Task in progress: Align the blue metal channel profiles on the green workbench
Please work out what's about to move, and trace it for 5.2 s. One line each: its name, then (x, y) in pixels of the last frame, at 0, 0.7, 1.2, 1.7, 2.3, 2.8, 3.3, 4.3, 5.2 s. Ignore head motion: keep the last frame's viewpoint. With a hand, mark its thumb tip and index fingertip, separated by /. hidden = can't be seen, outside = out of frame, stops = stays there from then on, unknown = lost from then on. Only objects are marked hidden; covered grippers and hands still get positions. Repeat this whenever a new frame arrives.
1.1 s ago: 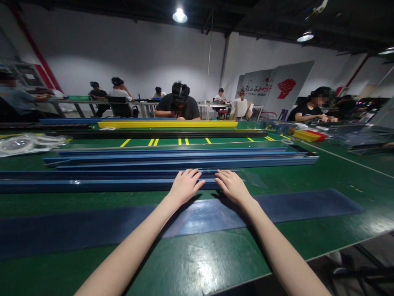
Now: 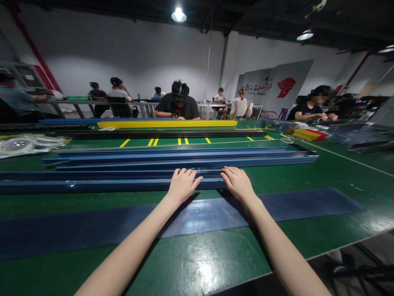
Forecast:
long blue metal channel profile: (117, 182) (117, 181) (118, 182) (124, 182) (129, 185) stops
left hand: (202, 178)/(197, 175) (202, 180)/(201, 176) (202, 181)/(201, 178) (205, 184)/(203, 179) (207, 188)/(205, 180) (212, 187)/(211, 181) (211, 188)/(212, 181) (212, 189)/(213, 181) (210, 187)/(209, 179)
right hand: (221, 175)/(221, 172) (223, 174)/(221, 171) (226, 171)/(224, 171) (246, 164)/(234, 171) (244, 166)/(237, 174) (244, 168)/(239, 174) (243, 168)/(239, 175) (241, 171)/(242, 180) (238, 174)/(241, 178)

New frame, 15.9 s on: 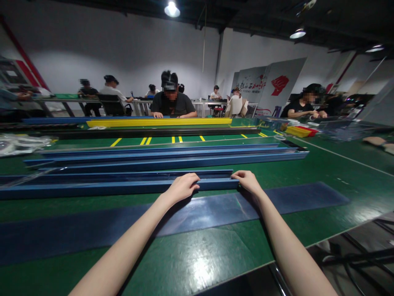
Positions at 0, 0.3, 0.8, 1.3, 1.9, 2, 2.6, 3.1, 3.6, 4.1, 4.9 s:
long blue metal channel profile: (118, 185) (118, 185) (119, 185) (117, 184) (112, 184) (111, 184) (109, 184) stops
left hand: (197, 186)/(200, 184) (198, 186)/(199, 185) (198, 185)/(198, 182) (198, 187)/(192, 183) (184, 187)/(176, 181) (183, 188)/(175, 182) (182, 187)/(175, 182) (182, 187)/(174, 185) stops
right hand: (233, 177)/(232, 179) (235, 176)/(233, 179) (235, 174)/(233, 178) (223, 168)/(222, 174) (194, 169)/(198, 174) (194, 174)/(198, 174) (198, 174)/(199, 174) stops

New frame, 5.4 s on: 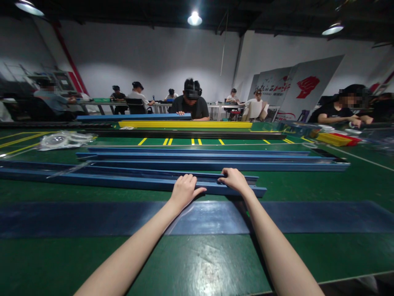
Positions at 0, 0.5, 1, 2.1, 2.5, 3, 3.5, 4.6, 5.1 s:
long blue metal channel profile: (140, 180) (140, 180) (140, 180) (157, 178) stops
right hand: (220, 179)/(222, 178) (219, 179)/(221, 179) (212, 190)/(216, 187) (235, 188)/(239, 186) (219, 187)/(225, 184) (220, 187)/(223, 184) (219, 186)/(223, 184) (218, 186)/(219, 182) (218, 186)/(218, 181)

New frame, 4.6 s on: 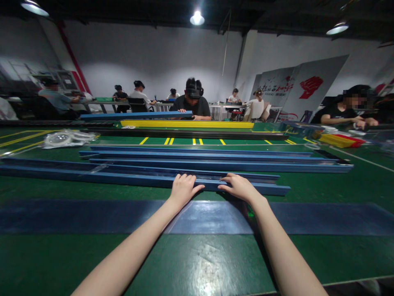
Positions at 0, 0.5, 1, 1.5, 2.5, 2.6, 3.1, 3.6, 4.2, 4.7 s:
long blue metal channel profile: (159, 177) (159, 177) (159, 177) (159, 177) (160, 177) (160, 177) (160, 177) (170, 177) stops
left hand: (204, 186)/(194, 185) (203, 186)/(193, 185) (203, 186)/(196, 181) (203, 186)/(195, 181) (204, 185)/(194, 182) (204, 186)/(194, 182) (203, 186)/(195, 182) (203, 186)/(198, 176) stops
right hand: (219, 186)/(220, 182) (219, 186)/(219, 181) (219, 186)/(219, 179) (219, 186)/(219, 179) (217, 188)/(217, 184) (216, 188)/(216, 184) (218, 186)/(219, 186) (236, 186)/(236, 186) (219, 187)/(225, 186) (219, 186)/(221, 186)

